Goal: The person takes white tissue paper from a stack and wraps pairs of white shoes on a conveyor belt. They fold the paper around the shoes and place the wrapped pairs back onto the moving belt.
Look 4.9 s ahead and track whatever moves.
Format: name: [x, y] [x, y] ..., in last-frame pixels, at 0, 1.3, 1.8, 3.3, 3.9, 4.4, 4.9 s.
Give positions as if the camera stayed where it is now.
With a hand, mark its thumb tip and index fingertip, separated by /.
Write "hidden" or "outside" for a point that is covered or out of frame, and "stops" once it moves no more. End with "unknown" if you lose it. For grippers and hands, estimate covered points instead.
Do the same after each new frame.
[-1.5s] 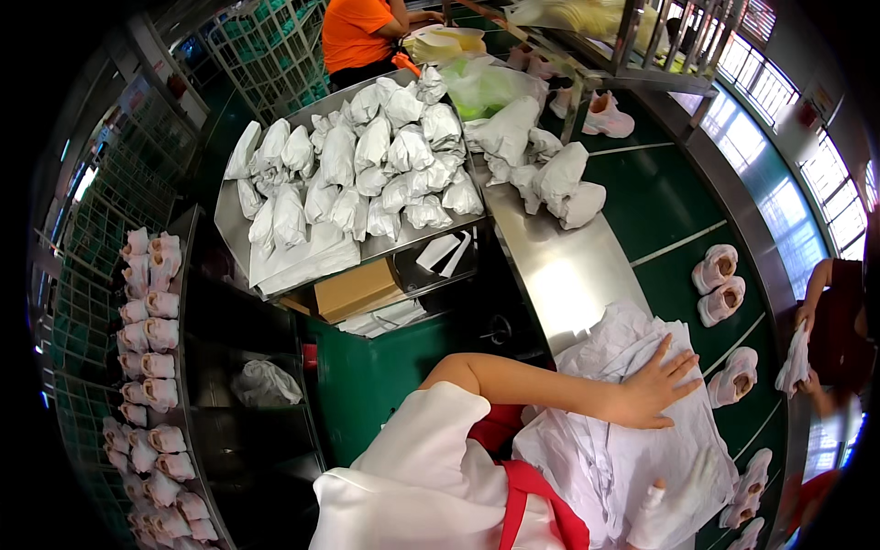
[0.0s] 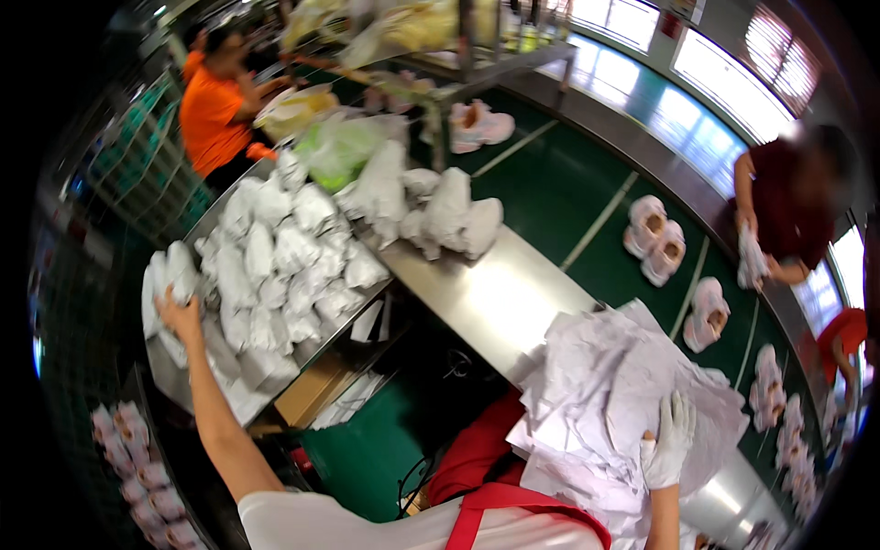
pair of white paper shoe stuffers: [173, 272] [677, 163] [560, 172] [596, 196] stops
pair of white paper shoe stuffers: [150, 305] [150, 305] [150, 305] [156, 300] [114, 323] [556, 168] [592, 177]
left hand: [189, 296]/[168, 284] [656, 184]/[663, 157] [548, 201]/[550, 176] [173, 301]/[143, 318] [126, 329]/[117, 355] [496, 197]/[469, 157] [569, 201]/[539, 193]
right hand: [646, 431]/[667, 400] [630, 433]/[647, 396] [632, 427]/[642, 400] [670, 411]/[677, 383] [645, 424]/[663, 391] [646, 434]/[664, 402] [645, 436]/[660, 409]

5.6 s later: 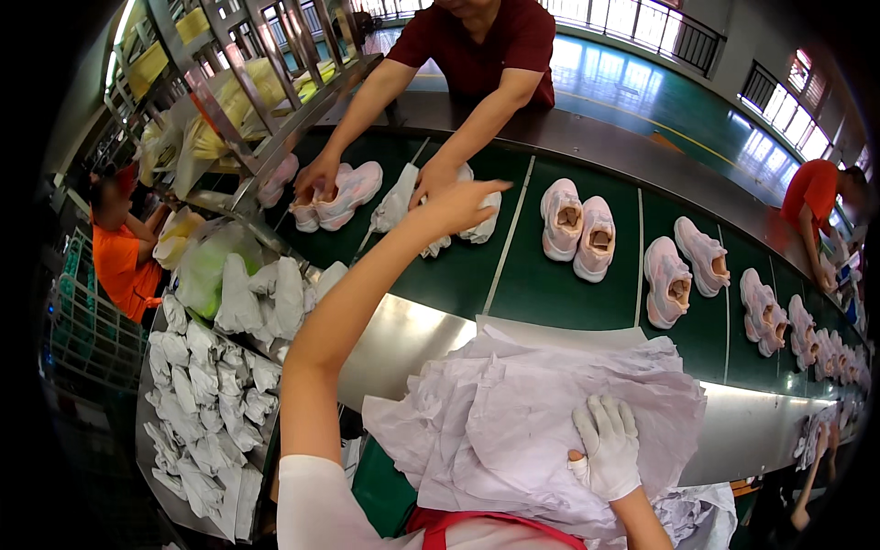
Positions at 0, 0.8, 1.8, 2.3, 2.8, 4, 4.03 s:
left hand: [493, 209]/[504, 180] [517, 467]/[556, 428] [588, 431]/[621, 391] [592, 432]/[624, 392] unknown
right hand: [568, 451]/[580, 412] [569, 452]/[579, 410] [610, 454]/[640, 415] [602, 455]/[629, 415] [599, 451]/[625, 414] [611, 453]/[640, 414] [610, 453]/[639, 413]

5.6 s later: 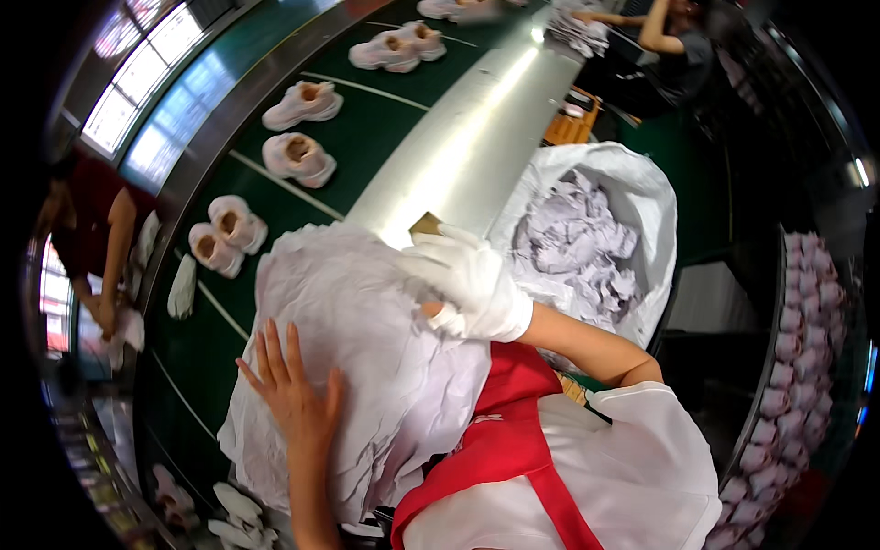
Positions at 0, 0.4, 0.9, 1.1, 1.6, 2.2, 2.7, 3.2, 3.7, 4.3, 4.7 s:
white tissue paper sheet: hidden [580, 243] [589, 240] [590, 233] [371, 284] [376, 321] [355, 301] [372, 325] [380, 318] [349, 362] [343, 360]
left hand: [334, 369]/[290, 325] [376, 379]/[338, 323] [359, 372]/[341, 318] [363, 371]/[344, 319] [322, 389]/[293, 327] [288, 401]/[283, 383] [331, 399]/[283, 367] [279, 398]/[283, 380] [303, 427]/[285, 395] [257, 445]/[253, 449] [370, 398]/[328, 365]
right hand: [422, 312]/[406, 264] [582, 265]/[580, 252] [606, 263]/[604, 257] [602, 241]/[599, 239] [383, 390]/[372, 294] [341, 363]/[317, 304] [302, 381]/[289, 352] [324, 280]/[319, 255] [338, 313]/[333, 270] [361, 286]/[349, 250] [352, 370]/[303, 334]

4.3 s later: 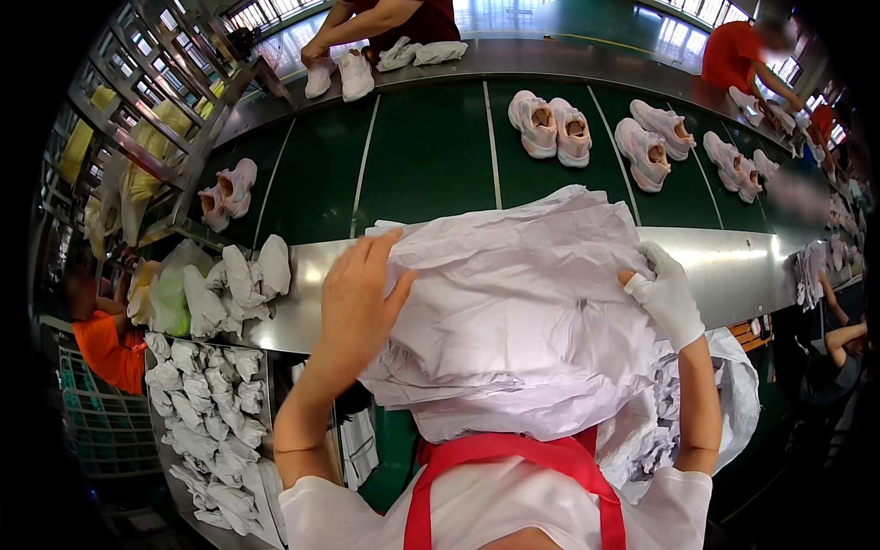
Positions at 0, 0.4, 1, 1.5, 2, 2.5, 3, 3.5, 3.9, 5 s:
white tissue paper sheet: [509, 302] [495, 295] [510, 284] stops
white tissue paper sheet: hidden hidden hidden [679, 399] [699, 392] [616, 279] [510, 257] [518, 320] [527, 309] [504, 255]
small crumpled tissue paper scrap: hidden hidden hidden hidden hidden hidden [590, 286] [731, 338] hidden hidden
left hand: [417, 277]/[406, 274] [514, 342]/[523, 291] [542, 338]/[568, 277] [543, 339]/[568, 291] [542, 339]/[573, 289] [574, 300]/[584, 247] [462, 230]/[472, 211] [491, 281]/[503, 268] [516, 291]/[525, 272] [426, 287]/[425, 262]
right hand: [622, 278]/[628, 250] [550, 315]/[551, 258] [597, 295]/[619, 232] [684, 403]/[700, 403] [695, 398]/[704, 398] [658, 317]/[652, 274] [592, 321]/[592, 269] [720, 374]/[717, 366] [683, 353]/[703, 321] [599, 288]/[599, 284]

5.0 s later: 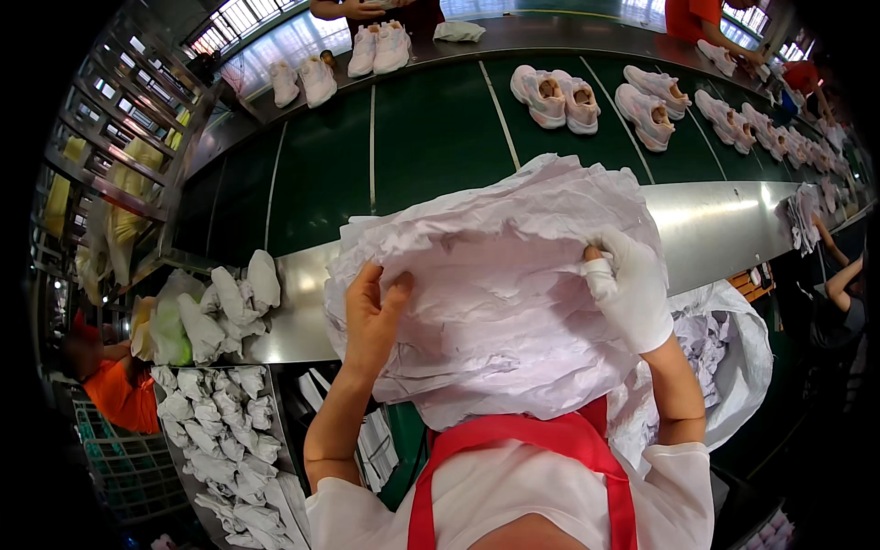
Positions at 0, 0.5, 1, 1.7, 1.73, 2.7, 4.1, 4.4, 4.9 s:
white tissue paper sheet: [481, 234] [475, 251] [486, 255] [489, 270] [489, 272] [536, 273] [536, 273] [536, 273] hidden
white tissue paper sheet: hidden hidden hidden hidden hidden hidden [686, 298] [646, 296] [519, 302]
left hand: [407, 277]/[404, 253] [367, 312]/[363, 290] [506, 302]/[516, 256] [511, 303]/[514, 242] [510, 302]/[513, 243] [429, 271]/[411, 224] [572, 302]/[554, 205] [587, 320]/[593, 219] [437, 280]/[435, 271]
right hand: [584, 255]/[584, 252] [604, 264]/[606, 256] [576, 213]/[557, 202] [603, 262]/[606, 257] [616, 264]/[618, 258] [547, 229]/[572, 194] [725, 302]/[712, 253] [696, 280]/[651, 238] [662, 258]/[655, 248]

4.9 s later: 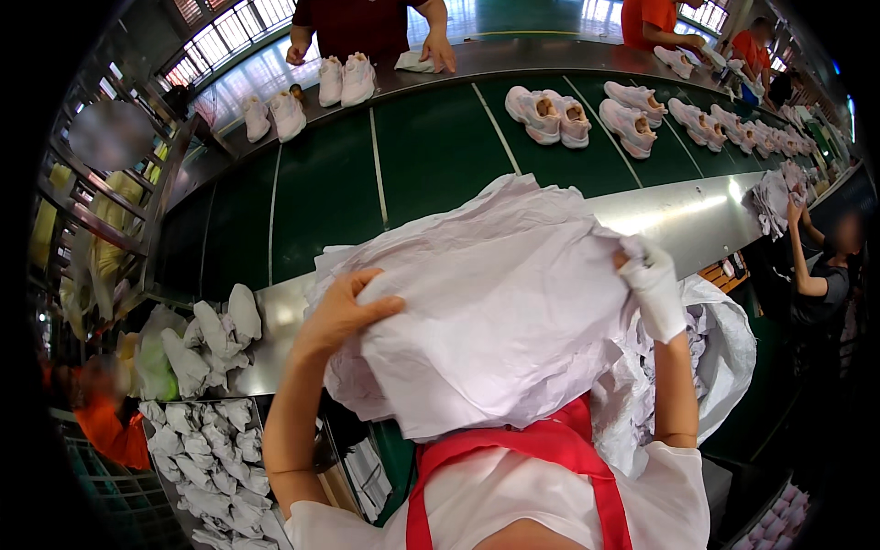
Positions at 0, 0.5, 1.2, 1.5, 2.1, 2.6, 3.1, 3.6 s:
white tissue paper sheet: [488, 316] [466, 293] [471, 283] [471, 283] [471, 283] [471, 283] [471, 283] hidden
white tissue paper sheet: hidden hidden hidden hidden [661, 386] [712, 347] [552, 241] [484, 269]
left hand: [407, 300]/[405, 293] [356, 277]/[344, 268] [417, 305]/[391, 250] [466, 286]/[489, 228] [519, 320]/[525, 266] [521, 323]/[532, 263] [502, 275]/[512, 266] [442, 271]/[429, 227]
right hand: [620, 259]/[613, 251] [605, 252]/[609, 224] [541, 258]/[557, 214] [548, 252]/[565, 211] [641, 386]/[652, 386] [695, 346]/[698, 343] [576, 288]/[615, 223] [556, 231]/[546, 223]

